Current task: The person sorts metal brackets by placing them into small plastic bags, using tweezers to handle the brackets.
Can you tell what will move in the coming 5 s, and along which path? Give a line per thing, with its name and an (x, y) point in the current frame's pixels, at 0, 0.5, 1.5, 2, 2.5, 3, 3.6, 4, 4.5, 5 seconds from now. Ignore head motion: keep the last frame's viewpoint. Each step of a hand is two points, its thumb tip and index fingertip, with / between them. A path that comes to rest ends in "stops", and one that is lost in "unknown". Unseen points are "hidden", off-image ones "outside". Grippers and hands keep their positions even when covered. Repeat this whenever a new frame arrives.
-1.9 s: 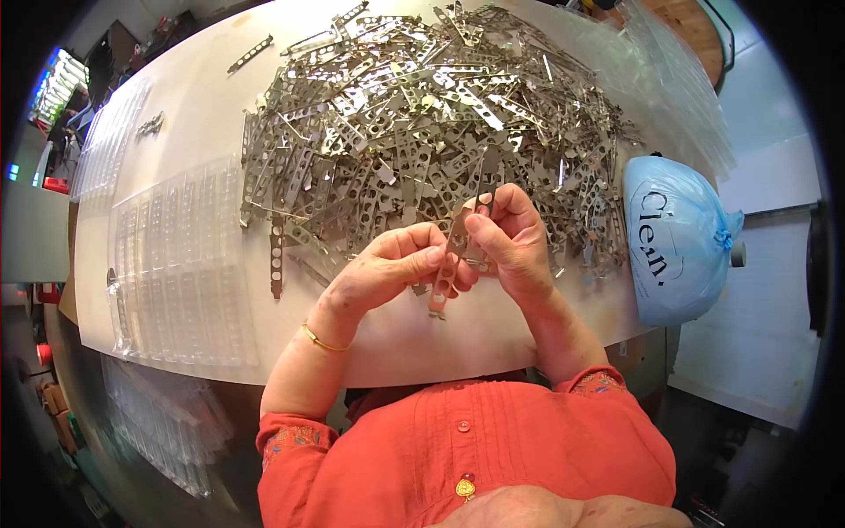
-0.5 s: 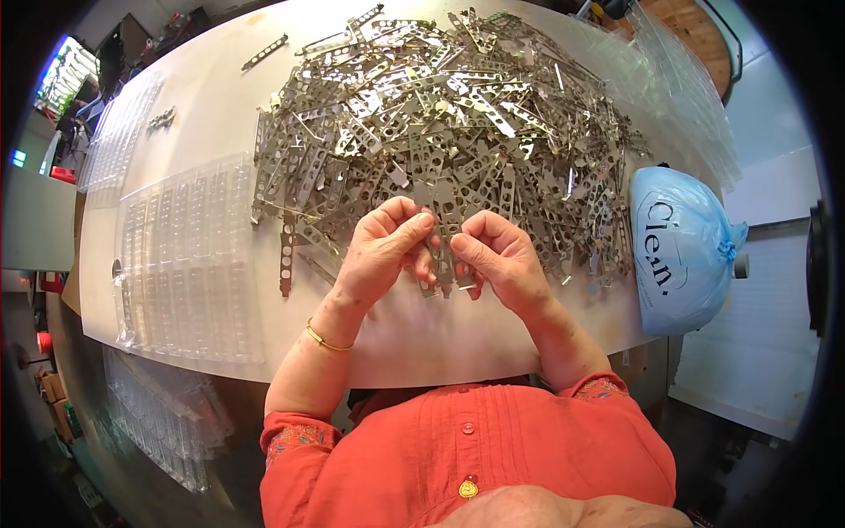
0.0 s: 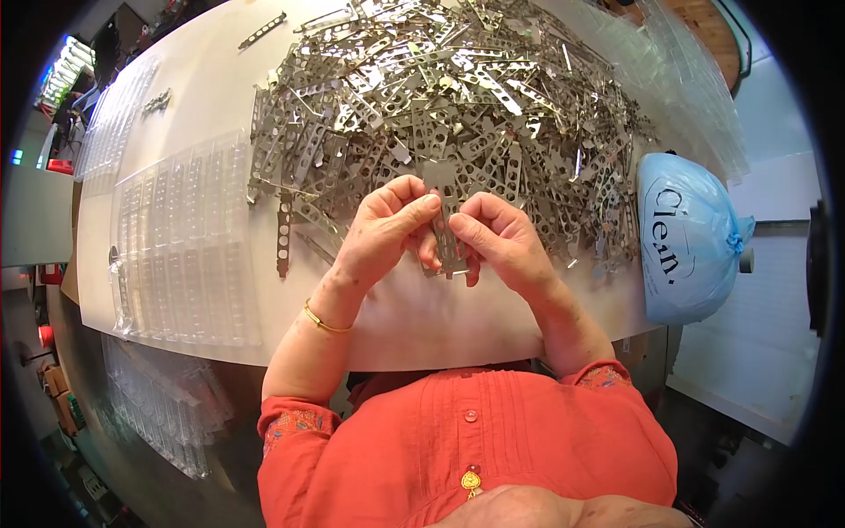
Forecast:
small stack of perforated metal brackets: (444, 224) (447, 231) (502, 232) (512, 239) (484, 266) (480, 241) (470, 213) (457, 221) (444, 237) (454, 254)
left hand: (432, 198)/(434, 203) (442, 205)/(444, 210) (491, 205)/(516, 252) (489, 209)/(518, 254) (461, 237)/(505, 275) (446, 209)/(488, 240) (454, 258)/(450, 225) (442, 249)/(442, 229) (428, 243)/(451, 259) (440, 259)/(452, 272)
right hand: (462, 215)/(460, 229) (457, 226)/(461, 241) (538, 199)/(538, 169) (545, 218)/(519, 175) (521, 237)/(488, 200) (511, 212)/(495, 199) (502, 189)/(491, 181) (478, 211)/(471, 201) (482, 214)/(463, 180) (471, 230)/(458, 210)

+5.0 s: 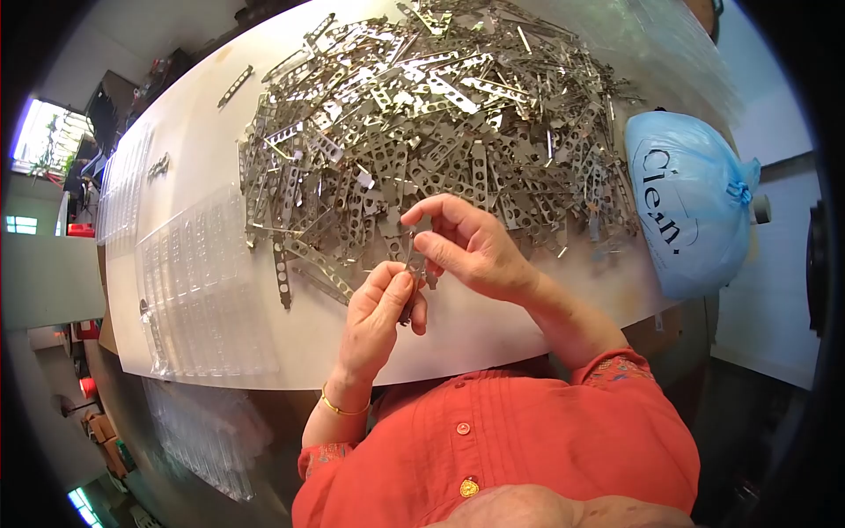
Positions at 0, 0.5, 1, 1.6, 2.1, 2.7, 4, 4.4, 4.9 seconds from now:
small stack of perforated metal brackets: (416, 268) (415, 273) (416, 287) (425, 290) (424, 290) (431, 308) (413, 292) (387, 273) (371, 269)
small clear plastic bag: hidden hidden hidden hidden (748, 201) (457, 279) (483, 196) (455, 211) (447, 221)
left hand: (404, 274)/(421, 284) (412, 279)/(427, 289) (411, 292)/(424, 306) (422, 293)/(433, 305) (421, 292)/(433, 305) (419, 297)/(445, 305) (406, 285)/(427, 292) (379, 269)/(403, 273) (366, 263)/(388, 262)
right hand: (425, 242)/(412, 225) (449, 239)/(440, 211) (762, 198)/(762, 194) (721, 200)/(725, 192) (755, 188)/(756, 188) (480, 357)/(477, 362) (514, 180)/(497, 186) (479, 211)/(467, 218) (502, 190)/(488, 205)

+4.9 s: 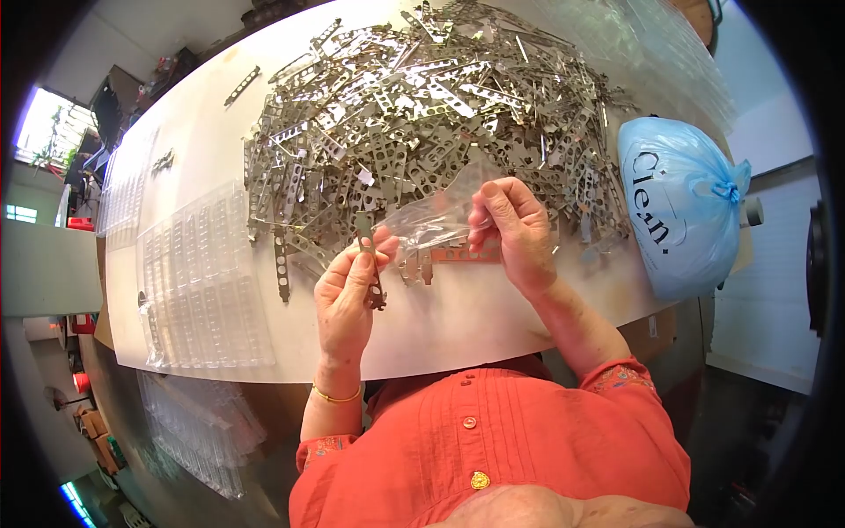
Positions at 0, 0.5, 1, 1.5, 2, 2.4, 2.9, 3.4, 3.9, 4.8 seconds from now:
small stack of perforated metal brackets: (370, 260) (377, 261) (373, 280) (401, 282) (406, 285) (427, 276) (422, 271) (426, 277) (420, 273) (429, 274)
small clear plastic bag: (442, 215) (453, 204) (467, 199) (450, 212) (445, 229) (445, 254) (433, 233) (447, 264) (436, 268) (437, 271)
left hand: (365, 254)/(385, 253) (368, 252)/(391, 248) (361, 266)/(380, 268) (397, 282)/(403, 276) (415, 284)/(412, 281) (417, 280)/(416, 279) (414, 280)/(413, 285) (420, 280)/(422, 266) (408, 277)/(408, 279) (424, 285)/(419, 287)
right hand: (495, 187)/(482, 201) (484, 194)/(474, 198) (481, 187)/(470, 201) (462, 206)/(459, 223) (432, 265)/(431, 264) (421, 299)/(430, 289) (428, 314)/(425, 292) (416, 327)/(396, 288) (424, 302)/(405, 254) (445, 270)/(435, 265)

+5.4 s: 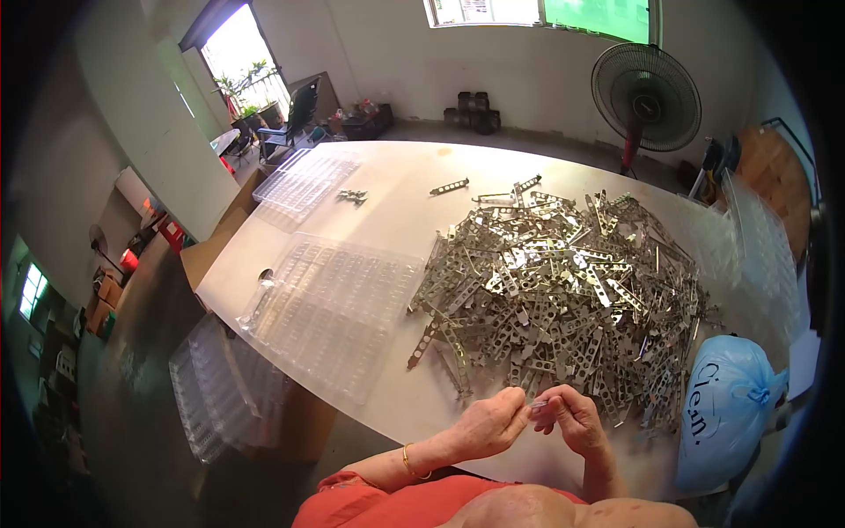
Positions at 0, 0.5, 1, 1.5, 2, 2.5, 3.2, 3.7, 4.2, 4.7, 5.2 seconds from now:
small stack of perforated metal brackets: (535, 408) (530, 398) (538, 405) (540, 386) (546, 396) (543, 391) (549, 382) (550, 381) (547, 381) (541, 397) (539, 390)
small clear plastic bag: (541, 411) (535, 398) (542, 405) (542, 386) (542, 397) (533, 393) (532, 381) (534, 379) (530, 383) (527, 397) (533, 393)
left hand: (530, 410)/(519, 410) (521, 405)/(513, 402) (535, 410)/(530, 406) (517, 368)/(523, 366) (524, 396)/(532, 390) (509, 378)/(510, 376) (497, 373)/(497, 369) (517, 388)/(514, 379) (509, 379)/(508, 378) (515, 386)/(516, 363) (525, 399)/(526, 400)
right hand: (553, 399)/(543, 402) (549, 400)/(547, 390) (557, 397)/(553, 390) (577, 381)/(574, 386) (577, 381)/(568, 385) (574, 382)/(567, 385) (577, 381)/(572, 381) (574, 383)/(570, 382) (572, 384)/(570, 381) (559, 397)/(559, 391) (556, 405)/(556, 376)

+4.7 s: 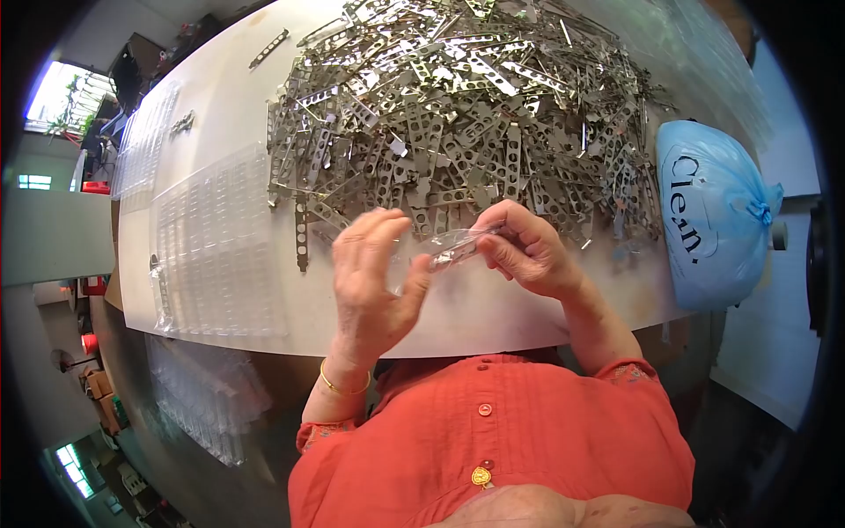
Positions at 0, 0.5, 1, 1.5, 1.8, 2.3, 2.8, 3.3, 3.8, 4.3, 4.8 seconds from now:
small stack of perforated metal brackets: (466, 244) (460, 236) (476, 260) (334, 239) (138, 228) (142, 220) (158, 221) stops
small clear plastic bag: (446, 251) (451, 244) (474, 263) (340, 242) (141, 232) (144, 223) (159, 223) stops
perforated metal bracket: (301, 234) (301, 234) (301, 234) (301, 234) (301, 234) (301, 234) (301, 234) (301, 234) (301, 234) (305, 227) (375, 272)
left hand: (414, 253)/(397, 225) (438, 264)/(442, 262) (447, 289)/(443, 280) (308, 275)/(302, 272) (145, 245)/(148, 246) (148, 234)/(147, 237) (156, 238)/(156, 238) (130, 232)/(131, 238) (325, 270)/(313, 301) (310, 236)/(301, 234) (371, 258)/(374, 270)
right hand: (486, 244)/(483, 235) (485, 259)/(469, 216) (480, 257)/(478, 253) (488, 259)/(470, 237) (466, 279)/(456, 268) (433, 312)/(434, 308) (432, 306)/(433, 303) (435, 308)/(444, 303) (438, 329)/(474, 312) (444, 331)/(478, 317) (449, 310)/(458, 297)

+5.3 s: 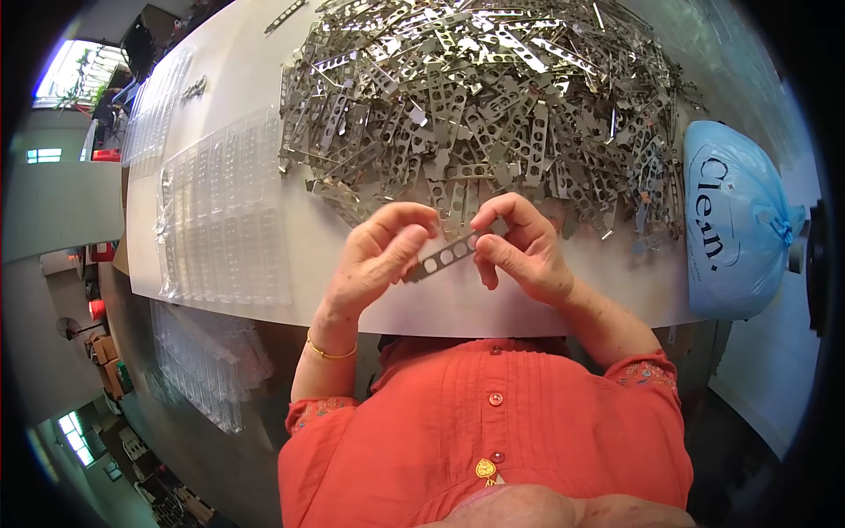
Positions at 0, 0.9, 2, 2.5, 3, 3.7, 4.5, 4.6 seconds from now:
perforated metal bracket: (453, 252) (432, 248) (428, 251) (427, 251) (427, 252) (426, 245) (450, 288) (458, 284)
left hand: (430, 230)/(439, 234) (389, 219)/(392, 212) (390, 216)/(398, 209) (390, 217)/(399, 210) (390, 217)/(398, 210) (390, 219)/(404, 206) (414, 265)/(415, 258) (387, 242)/(387, 232)
right hand: (484, 248)/(476, 228) (460, 290)/(461, 273) (458, 304)/(457, 292) (458, 304)/(456, 291) (458, 306)/(456, 291) (471, 290)/(458, 278) (462, 306)/(444, 297) (463, 305)/(457, 295)

